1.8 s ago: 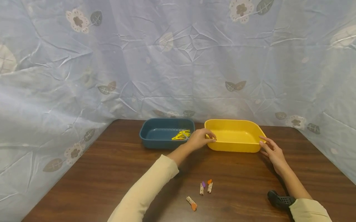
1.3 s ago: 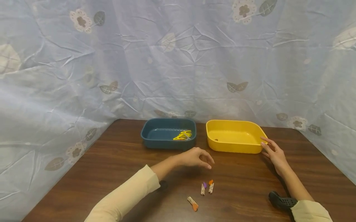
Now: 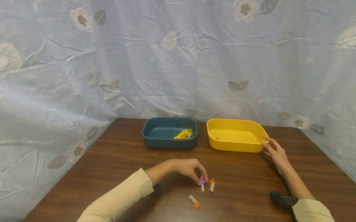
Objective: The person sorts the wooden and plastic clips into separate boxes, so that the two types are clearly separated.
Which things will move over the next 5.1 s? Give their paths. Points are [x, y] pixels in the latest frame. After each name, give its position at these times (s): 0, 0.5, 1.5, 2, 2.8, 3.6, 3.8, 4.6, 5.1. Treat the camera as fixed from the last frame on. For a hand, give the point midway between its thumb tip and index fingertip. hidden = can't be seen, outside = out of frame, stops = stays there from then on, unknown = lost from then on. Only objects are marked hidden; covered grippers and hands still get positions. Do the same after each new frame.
wooden clip with purple heart: [202, 186] [203, 177] [206, 161] [209, 154] [214, 138] [217, 133] stops
left hand: [203, 183] [201, 175] [204, 160] [207, 153] [211, 137] [215, 132] stops

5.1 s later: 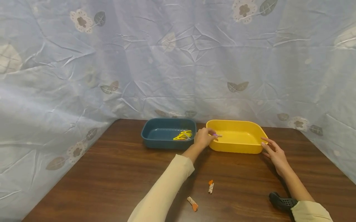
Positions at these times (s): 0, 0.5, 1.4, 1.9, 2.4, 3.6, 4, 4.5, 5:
wooden clip with orange heart: [211, 186] [211, 186] [211, 186] [212, 183] [210, 179] [213, 164] [214, 152] [215, 141] [215, 134]
left hand: [215, 134] [215, 132] [213, 182] [211, 179] [209, 178] [210, 163] [213, 151] [214, 140] [215, 134]

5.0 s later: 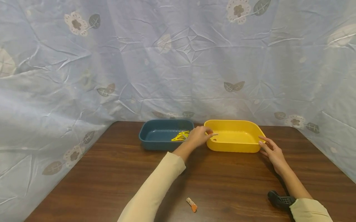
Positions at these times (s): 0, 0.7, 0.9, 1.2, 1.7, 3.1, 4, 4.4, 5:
wooden clip with orange heart: [192, 205] [192, 205] [192, 205] [192, 205] [192, 205] [193, 203] [201, 182] [205, 170] [211, 154]
left hand: [212, 134] [212, 134] [212, 134] [211, 131] [212, 137] [190, 201] [196, 181] [201, 169] [208, 154]

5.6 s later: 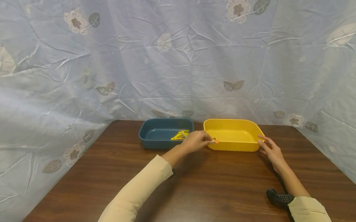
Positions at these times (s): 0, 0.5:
wooden clip with orange heart: [214, 141] [216, 133]
left hand: [212, 142] [215, 134]

